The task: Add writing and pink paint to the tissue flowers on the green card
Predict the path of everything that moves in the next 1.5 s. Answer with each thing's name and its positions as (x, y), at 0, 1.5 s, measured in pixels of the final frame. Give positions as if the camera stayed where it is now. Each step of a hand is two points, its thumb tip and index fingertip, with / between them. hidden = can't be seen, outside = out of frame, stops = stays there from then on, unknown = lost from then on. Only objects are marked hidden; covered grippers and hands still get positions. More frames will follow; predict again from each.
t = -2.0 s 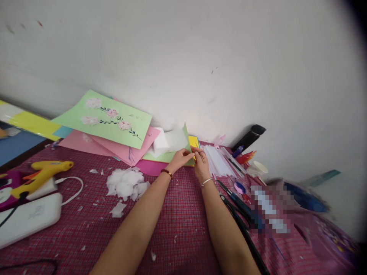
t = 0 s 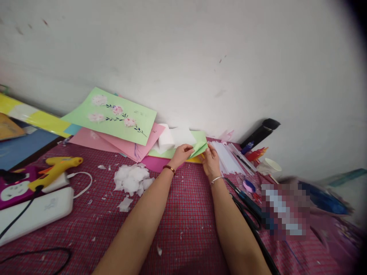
right hand: (207, 149)/(207, 146) (205, 156)/(205, 150)

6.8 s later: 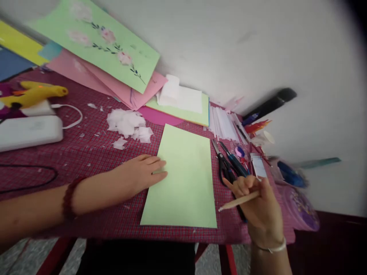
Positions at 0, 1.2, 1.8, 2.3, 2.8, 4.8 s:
thin wooden stick: (240, 201) (217, 176) stops
left hand: (151, 176)/(164, 176) (150, 181)/(168, 187) (158, 180)/(170, 184) (152, 171)/(167, 166) (151, 172)/(165, 166) (156, 177)/(172, 171)
right hand: (268, 181)/(252, 195) (226, 188)/(218, 180) (229, 192)/(222, 188) (235, 187)/(228, 183) (268, 167)/(262, 164) (239, 168)/(233, 169)

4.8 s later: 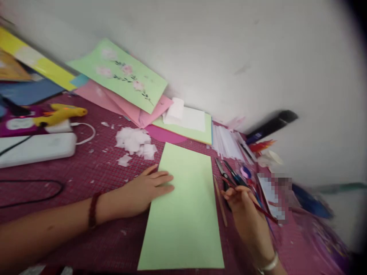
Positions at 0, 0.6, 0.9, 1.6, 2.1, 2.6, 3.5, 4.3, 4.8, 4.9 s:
red pencil: (250, 200) (220, 166) (219, 167) (216, 170) (219, 168) (223, 174) (220, 175) (232, 175) (241, 176) (246, 182)
right hand: (245, 193)/(238, 193) (213, 160)/(209, 163) (210, 161)/(208, 165) (208, 164)/(206, 166) (211, 161)/(208, 168) (213, 168)/(212, 170) (210, 171)/(208, 173) unknown

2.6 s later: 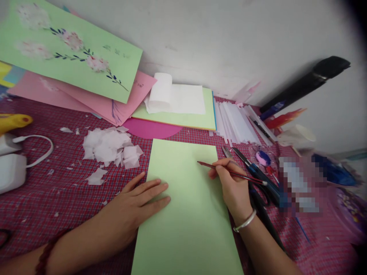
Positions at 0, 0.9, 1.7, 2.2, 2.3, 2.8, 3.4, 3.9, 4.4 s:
red pencil: (232, 173) (227, 174) (245, 180) (263, 185) (276, 204) (197, 200) (196, 196) stops

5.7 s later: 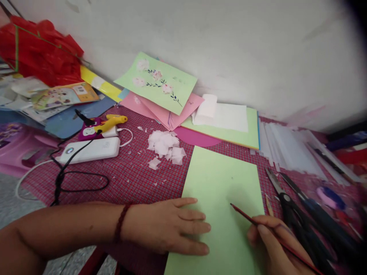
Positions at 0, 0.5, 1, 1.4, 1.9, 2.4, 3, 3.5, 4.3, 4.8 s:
red pencil: (275, 238) (292, 257) (289, 251) (293, 254) (289, 253) (275, 241) (292, 258) (289, 251) outside outside
left hand: (185, 247)/(203, 250) (181, 238)/(204, 252) (178, 235)/(204, 252) (179, 235)/(203, 252) (183, 241)/(202, 250) (182, 252)/(200, 251) (180, 251)/(201, 255) (182, 237)/(203, 252) stops
right hand: (258, 224)/(255, 223) (265, 231)/(260, 236) (265, 226)/(259, 230) (269, 227)/(261, 229) (267, 228)/(260, 234) (261, 227)/(258, 230) (262, 228)/(258, 234) (268, 228)/(263, 232) outside outside

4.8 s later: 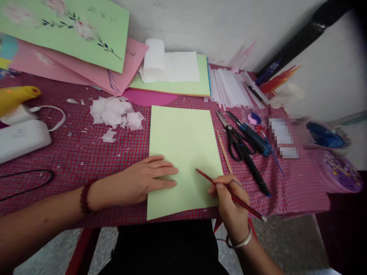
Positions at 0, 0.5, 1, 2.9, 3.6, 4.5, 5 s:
red pencil: (230, 194) (230, 194) (226, 191) hidden (226, 193) (227, 195) (239, 193)

